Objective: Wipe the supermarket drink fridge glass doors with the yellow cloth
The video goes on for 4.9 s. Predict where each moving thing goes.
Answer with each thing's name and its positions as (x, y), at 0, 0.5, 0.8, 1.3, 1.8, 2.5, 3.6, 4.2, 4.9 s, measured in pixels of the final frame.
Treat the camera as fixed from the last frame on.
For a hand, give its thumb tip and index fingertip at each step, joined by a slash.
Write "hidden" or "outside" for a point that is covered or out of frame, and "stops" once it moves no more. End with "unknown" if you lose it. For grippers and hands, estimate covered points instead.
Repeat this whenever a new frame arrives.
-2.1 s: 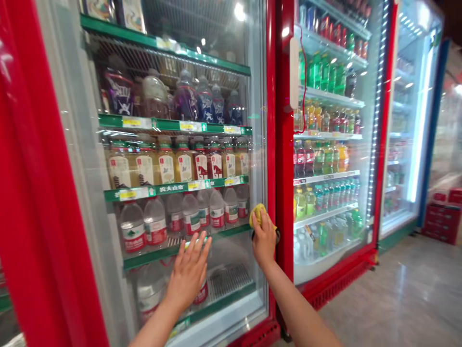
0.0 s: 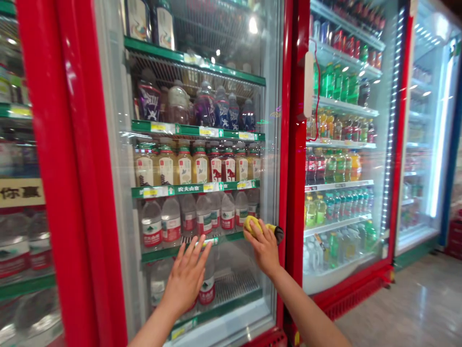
yellow cleaning cloth: (260, 228) (239, 232) (214, 214) (183, 223) (125, 244) (127, 261) (142, 258) (176, 248) (188, 198)
left hand: (207, 266)/(212, 243) (188, 274)/(196, 249) (174, 278)/(182, 252) (140, 295)/(149, 266) (108, 320)/(113, 302) outside/(84, 319) (154, 265)/(140, 245) (188, 256)/(191, 236) (204, 204)/(197, 185)
right hand: (256, 240)/(242, 230) (233, 244)/(217, 240) (206, 228)/(197, 216) (179, 238)/(162, 231) (110, 274)/(89, 273) (118, 291)/(87, 292) (194, 245)/(191, 236) (234, 250)/(226, 245) (264, 226)/(257, 220)

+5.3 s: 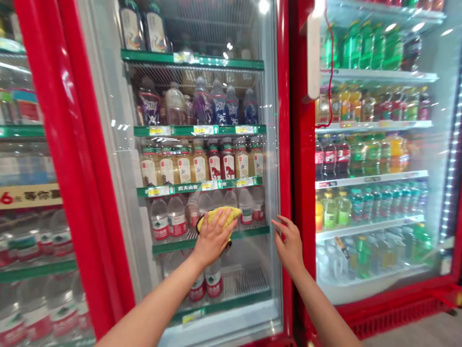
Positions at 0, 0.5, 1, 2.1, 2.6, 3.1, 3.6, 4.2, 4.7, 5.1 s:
yellow cleaning cloth: (219, 220) (263, 221) (275, 182) (243, 205) (206, 212) (154, 227) (131, 243) (98, 209) (97, 224) (122, 230)
left hand: (229, 235)/(239, 222) (267, 236)/(278, 227) (288, 199)/(293, 189) (257, 214)/(260, 200) (217, 216)/(222, 200) (163, 225)/(152, 208) (136, 250)/(147, 227) (104, 218)/(107, 195) (109, 230)/(117, 209) (147, 233)/(136, 216)
right hand: (277, 231)/(269, 222) (293, 224)/(292, 213) (308, 214)/(301, 206) (293, 216)/(286, 209) (253, 215)/(245, 209) (221, 222)/(214, 216) (194, 228)/(187, 224) (178, 234)/(166, 230) (171, 237)/(159, 234) (176, 244)/(164, 239)

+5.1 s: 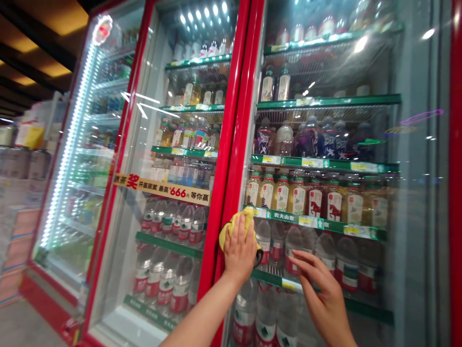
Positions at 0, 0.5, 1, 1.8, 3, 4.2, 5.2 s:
yellow cleaning cloth: (240, 231) (274, 202) (299, 213) (297, 202) (421, 236) (374, 176) (286, 178)
left hand: (254, 241)/(252, 223) (284, 211)/(289, 192) (312, 224)/(318, 204) (315, 213)/(316, 191) (450, 265)/outside (391, 195)/(409, 175) (300, 193)/(304, 173)
right hand: (300, 271)/(288, 260) (352, 265)/(337, 251) (366, 252)/(356, 229) (435, 275)/(416, 249) outside outside (363, 217)/(347, 201)

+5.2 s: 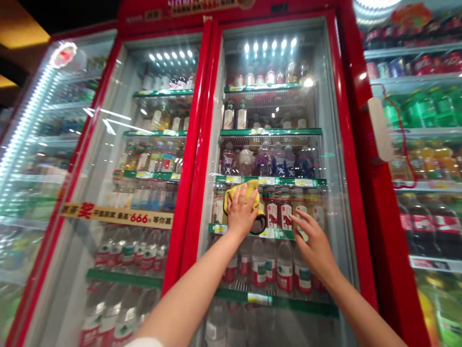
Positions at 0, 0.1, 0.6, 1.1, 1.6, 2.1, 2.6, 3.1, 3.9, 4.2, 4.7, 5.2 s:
yellow cleaning cloth: (244, 200) (238, 219) (213, 228) (197, 209) (197, 234) (231, 187) (274, 188) (300, 189) (342, 206) (342, 206) (343, 190) (325, 176)
left hand: (256, 212)/(258, 194) (251, 226)/(252, 207) (219, 234)/(227, 217) (205, 217)/(211, 200) (214, 245)/(214, 224) (245, 193)/(243, 177) (285, 196)/(290, 181) (314, 197)/(319, 182) (355, 227)/(368, 215) (362, 224)/(370, 215) (354, 199)/(363, 197) (328, 186)/(348, 181)
right hand: (295, 230)/(285, 217) (289, 233)/(278, 217) (261, 234)/(249, 219) (251, 229)/(239, 218) (255, 244)/(245, 235) (286, 232)/(274, 222) (324, 233)/(315, 215) (352, 242)/(335, 222) (391, 224)/(376, 213) (386, 218)/(386, 215) (382, 197)/(375, 204) (393, 181)/(384, 190)

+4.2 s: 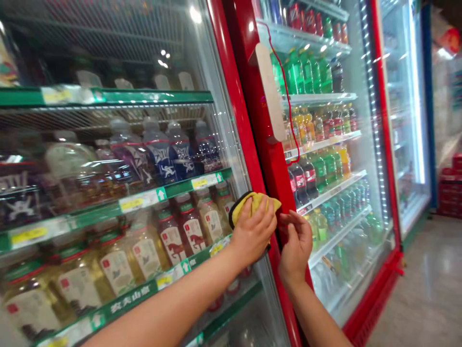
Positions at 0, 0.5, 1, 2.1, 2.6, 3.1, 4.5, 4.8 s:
yellow cleaning cloth: (253, 211) (251, 194) (229, 183) (29, 305) outside outside outside outside
left hand: (273, 230)/(278, 214) (264, 208)/(270, 199) (234, 201)/(254, 188) (90, 293)/(80, 246) (29, 328)/outside outside outside outside
right hand: (291, 220)/(290, 213) (288, 206)/(282, 207) (299, 194)/(290, 199) (178, 194)/(179, 202) (136, 220)/(145, 232) (105, 221)/(124, 235) (11, 214)/(47, 237) (26, 243)/(55, 267)

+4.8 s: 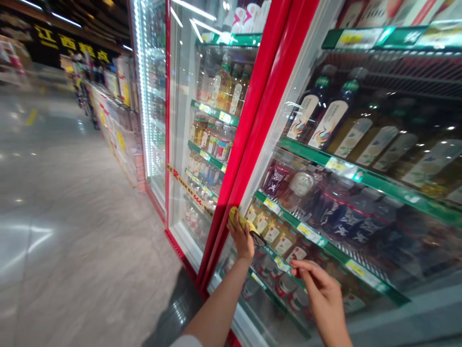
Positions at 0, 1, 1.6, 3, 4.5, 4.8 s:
yellow cleaning cloth: (241, 225) (286, 219) (318, 249) outside (323, 231) (318, 215)
left hand: (245, 222)/(236, 211) (296, 227)/(294, 209) (325, 267)/(344, 258) outside (323, 245)/(352, 246) (309, 226)/(336, 224)
right hand: (300, 266)/(293, 265) (366, 308)/(349, 300) (398, 331)/(380, 314) outside outside (454, 308)/(418, 285)

